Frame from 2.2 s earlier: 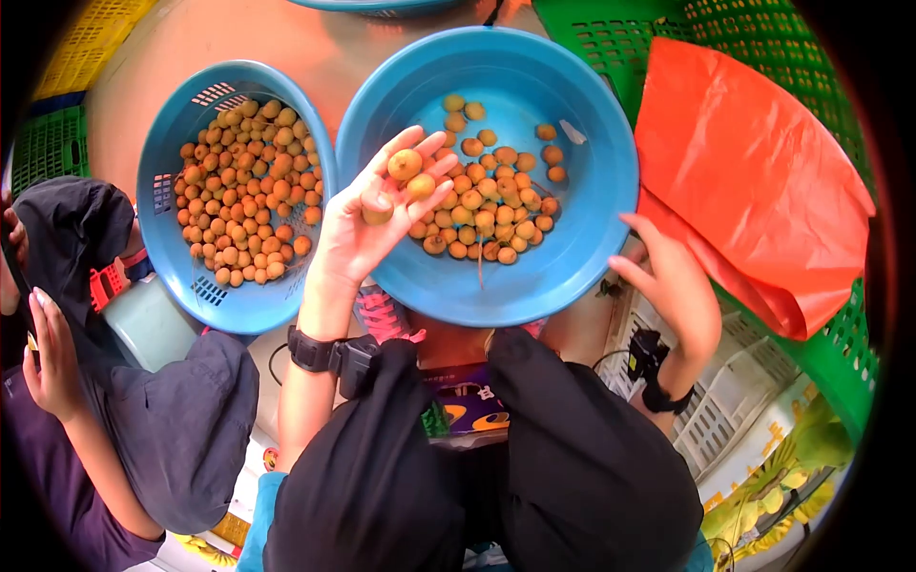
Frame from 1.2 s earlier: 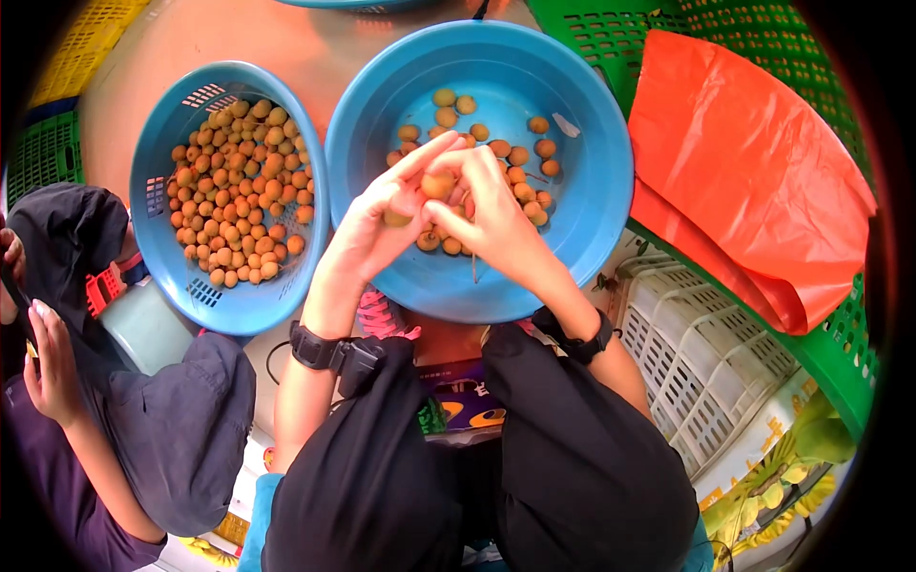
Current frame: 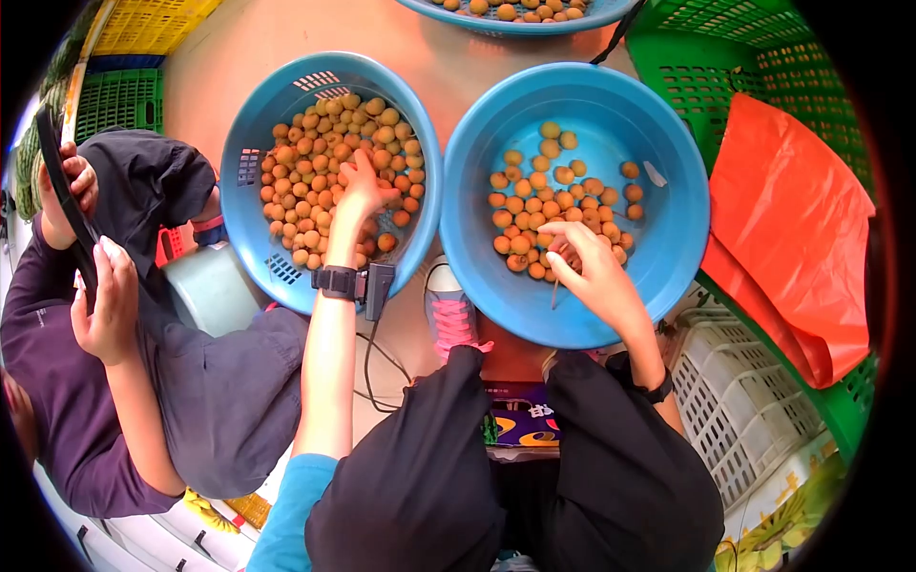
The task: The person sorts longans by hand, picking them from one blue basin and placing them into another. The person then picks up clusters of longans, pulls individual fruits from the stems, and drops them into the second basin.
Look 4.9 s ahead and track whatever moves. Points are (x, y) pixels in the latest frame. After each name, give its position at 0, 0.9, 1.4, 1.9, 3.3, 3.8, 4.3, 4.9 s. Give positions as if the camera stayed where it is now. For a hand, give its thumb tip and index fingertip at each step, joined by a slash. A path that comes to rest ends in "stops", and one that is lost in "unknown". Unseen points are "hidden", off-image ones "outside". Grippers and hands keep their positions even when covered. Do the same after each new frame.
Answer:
handful of longans: hidden (397, 188) (406, 201) (393, 169) (518, 230) (526, 208) (563, 235) (557, 248)
left hand: (398, 189)/(370, 152) (408, 186)/(409, 183) (420, 165)/(426, 174) (360, 137)/(398, 113) (517, 189)/(567, 194) (511, 177)/(539, 186) (570, 250)/(601, 222) (548, 236)/(564, 202)
right hand: (554, 254)/(548, 230) (552, 262)/(547, 246) (547, 268)/(539, 252) (557, 257)/(546, 245) (549, 244)/(553, 222) (570, 238)/(572, 212) (605, 204)/(570, 205) (591, 218)/(550, 226)

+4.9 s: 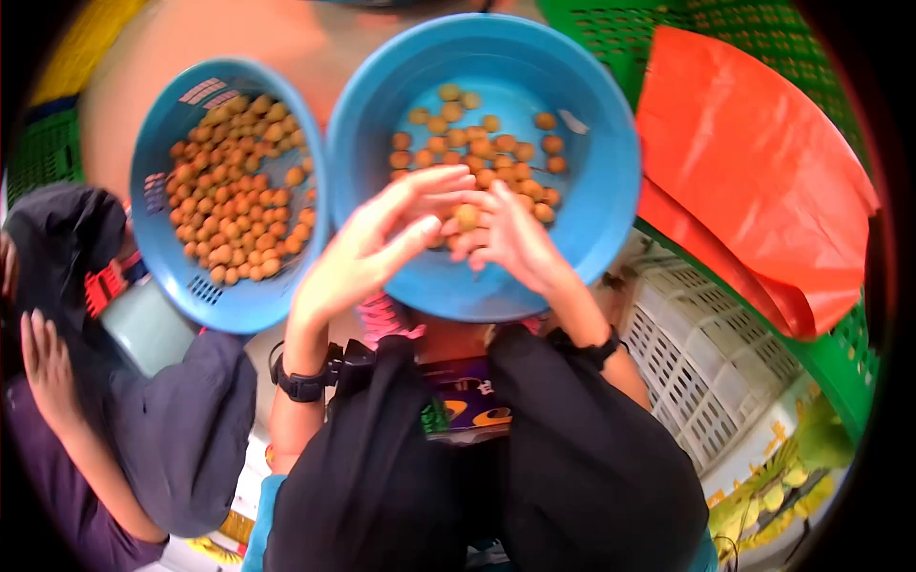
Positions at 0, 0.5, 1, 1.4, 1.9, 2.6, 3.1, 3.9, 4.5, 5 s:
handful of longans: hidden hidden (307, 195) (301, 206) (196, 219) (234, 214) (373, 195) (402, 197) (460, 183) hidden
left hand: (435, 210)/(454, 167) (287, 206)/(264, 177) (318, 187)/(314, 167) (315, 191)/(312, 178) (175, 231)/(172, 216) (202, 208)/(206, 190) (353, 160)/(386, 139) (392, 167)/(432, 147) (388, 170)/(427, 154) (210, 153)/(184, 148)
right hand: (498, 178)/(455, 195) (503, 178)/(468, 196) (486, 184)/(459, 203) (482, 191)/(460, 205) (482, 196)/(465, 206) (481, 208)/(461, 206) (480, 187)/(461, 184) (469, 191)/(451, 182) (479, 191)/(466, 175) (474, 206)/(458, 201)

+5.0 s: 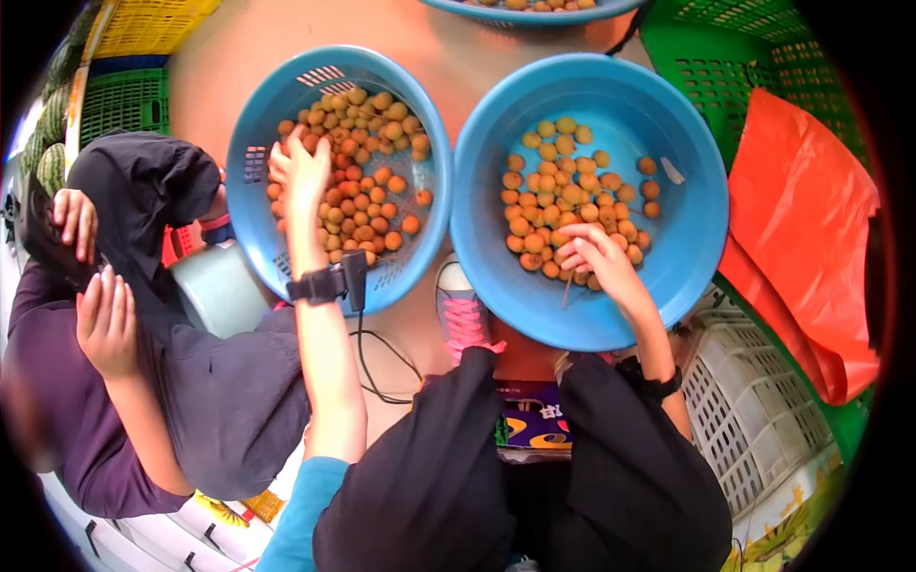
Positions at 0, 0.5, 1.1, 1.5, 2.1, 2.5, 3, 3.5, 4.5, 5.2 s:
handful of longans: hidden hidden hidden hidden hidden hidden (375, 228) (337, 382) hidden (362, 361)
left hand: (323, 137)/(295, 127) (342, 177)/(321, 164) (371, 177)/(362, 174) (337, 151)/(322, 144) (394, 166)/(374, 127) (398, 184)/(378, 160) (384, 227)/(369, 214) (284, 346)/(329, 350) unknown
right hand: (577, 238)/(562, 230) (571, 238)/(556, 233) (571, 241)/(557, 236) (574, 241)/(560, 235) (567, 243)/(555, 237) (596, 256)/(583, 242) (692, 340)/(680, 292) (212, 564)/(172, 524) unknown

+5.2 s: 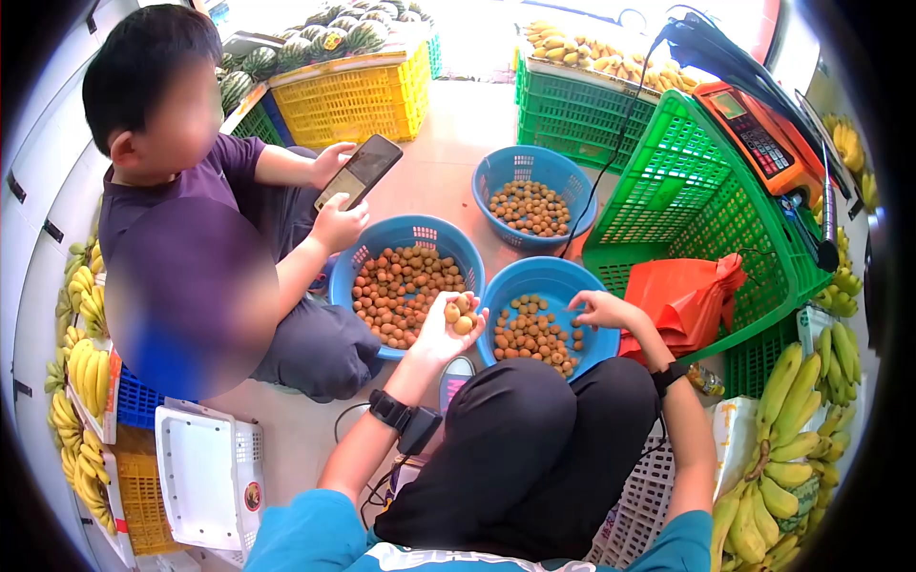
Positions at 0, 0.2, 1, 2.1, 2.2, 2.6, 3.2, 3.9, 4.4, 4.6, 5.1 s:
handful of longans: (459, 315) (454, 333) (492, 340) hidden hidden hidden hidden hidden hidden hidden hidden
handful of longans: hidden hidden hidden hidden hidden hidden hidden (425, 314) (422, 308) (406, 305) (422, 284)
left hand: (459, 290)/(468, 293) (451, 310)/(458, 311) (493, 316)/(499, 320) (434, 338)/(425, 312) (427, 339)/(423, 312) (425, 339)/(419, 316) (441, 331)/(434, 313) (437, 311)/(430, 314) (432, 299)/(426, 302) (418, 294)/(412, 297) (399, 267)/(413, 268)
right hand: (577, 314)/(571, 306) (577, 334)/(573, 325) (563, 363)/(562, 351) (551, 364)/(554, 361) (553, 351)/(555, 347) (520, 217)/(518, 212) (401, 191)/(391, 159) (426, 192)/(422, 158) (406, 196)/(403, 159) (403, 201)/(402, 163) (427, 200)/(439, 182)

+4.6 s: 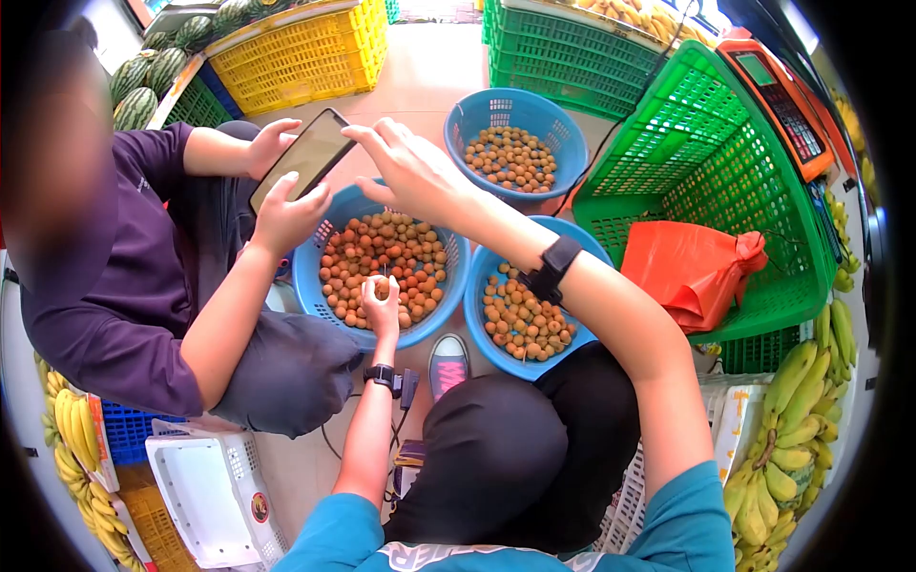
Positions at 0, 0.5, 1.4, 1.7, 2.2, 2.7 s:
handful of longans: (382, 287) (398, 267) (471, 306) (479, 327) (496, 314) hidden
longan sprig with stem: hidden (424, 274) (494, 277) (518, 298) (578, 282) (566, 290)
left hand: (395, 273)/(388, 278) (369, 249)/(385, 248) (448, 288)/(463, 290) (464, 303)/(471, 312) (486, 290)/(497, 294) (424, 296)/(411, 281)
right hand: (365, 179)/(357, 128) (397, 173)/(410, 148) (472, 263)/(470, 267) (517, 275)/(512, 273) (573, 269)/(572, 270) (572, 289)/(568, 286)

